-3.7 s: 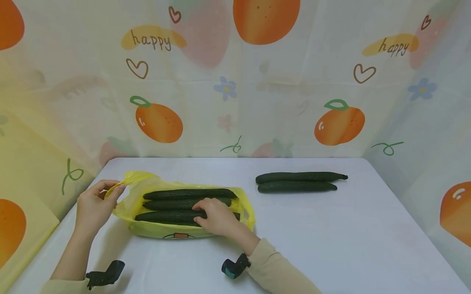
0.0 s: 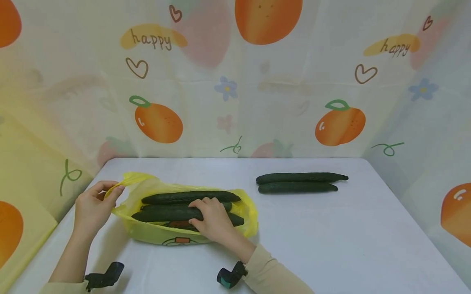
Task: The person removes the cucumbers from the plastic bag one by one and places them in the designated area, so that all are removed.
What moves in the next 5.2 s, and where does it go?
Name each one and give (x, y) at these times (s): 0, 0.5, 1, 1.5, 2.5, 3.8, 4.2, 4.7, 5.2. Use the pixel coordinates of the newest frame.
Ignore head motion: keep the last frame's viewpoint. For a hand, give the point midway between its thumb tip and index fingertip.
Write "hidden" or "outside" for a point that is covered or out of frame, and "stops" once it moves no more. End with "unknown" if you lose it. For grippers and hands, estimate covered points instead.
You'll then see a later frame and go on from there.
dark green cucumber: (187, 214) (184, 208) (177, 202) (171, 195) (189, 180) (251, 175) (269, 172) (286, 175) (297, 180)
right hand: (185, 213) (187, 205) (180, 200) (177, 195) (201, 180) (254, 176) (269, 174) (282, 175) (293, 179)

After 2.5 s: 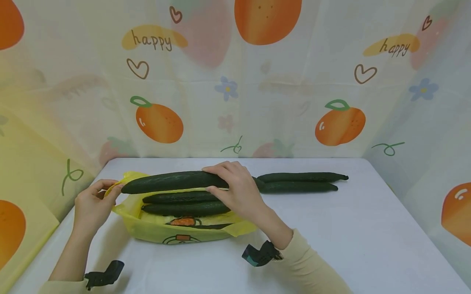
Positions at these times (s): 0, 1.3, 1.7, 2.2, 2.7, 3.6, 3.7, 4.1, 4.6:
dark green cucumber: (189, 180) (251, 174) (269, 172) (286, 174) (297, 179) (308, 192) stops
right hand: (201, 180) (254, 175) (269, 174) (282, 175) (293, 179) (305, 191) stops

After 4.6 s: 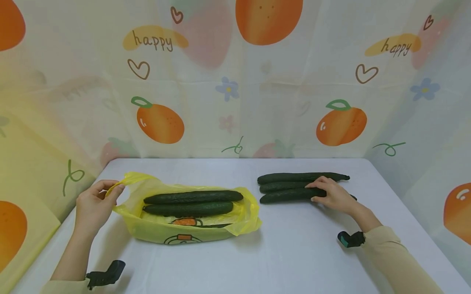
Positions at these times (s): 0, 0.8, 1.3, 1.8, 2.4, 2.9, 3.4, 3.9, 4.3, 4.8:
right hand: (304, 194) (305, 195) (306, 193) (305, 186) (295, 183) (286, 181) (272, 179) (248, 186) (229, 191) (207, 192)

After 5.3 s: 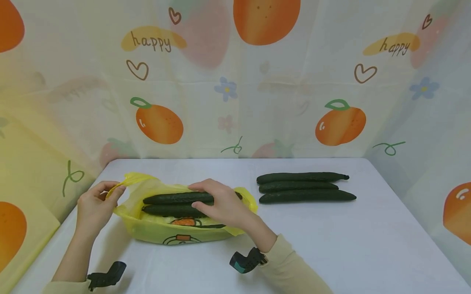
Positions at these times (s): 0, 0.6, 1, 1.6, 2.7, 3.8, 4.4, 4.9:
dark green cucumber: (187, 211) (187, 211) (187, 211) (187, 212) (187, 214) (183, 209) (174, 205) (174, 201)
right hand: (187, 197) (181, 206) (188, 206) (187, 211) (186, 214) (184, 210) (180, 207) (188, 202)

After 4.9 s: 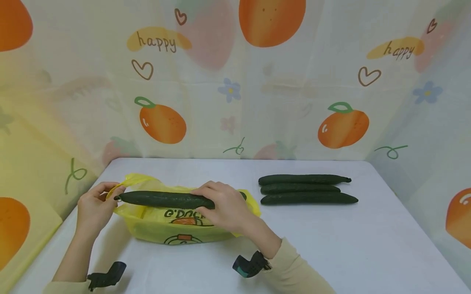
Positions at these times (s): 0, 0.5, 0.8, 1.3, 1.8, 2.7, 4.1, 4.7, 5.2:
dark green cucumber: (177, 200) (202, 195) (218, 194) (245, 188) (271, 187) (304, 198) (307, 210) stops
right hand: (190, 201) (211, 196) (223, 196) (248, 190) (273, 189) (305, 200) (308, 209) stops

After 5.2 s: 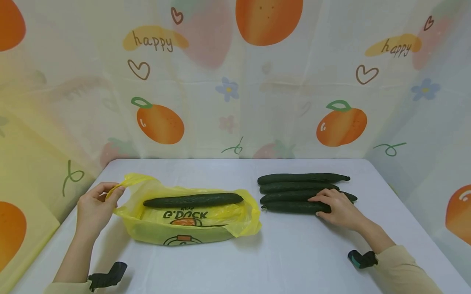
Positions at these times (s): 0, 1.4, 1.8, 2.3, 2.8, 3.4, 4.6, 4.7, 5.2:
right hand: (308, 207) (299, 191) (287, 190) (264, 189) (234, 195) (204, 205) (190, 225) (189, 227) (187, 232)

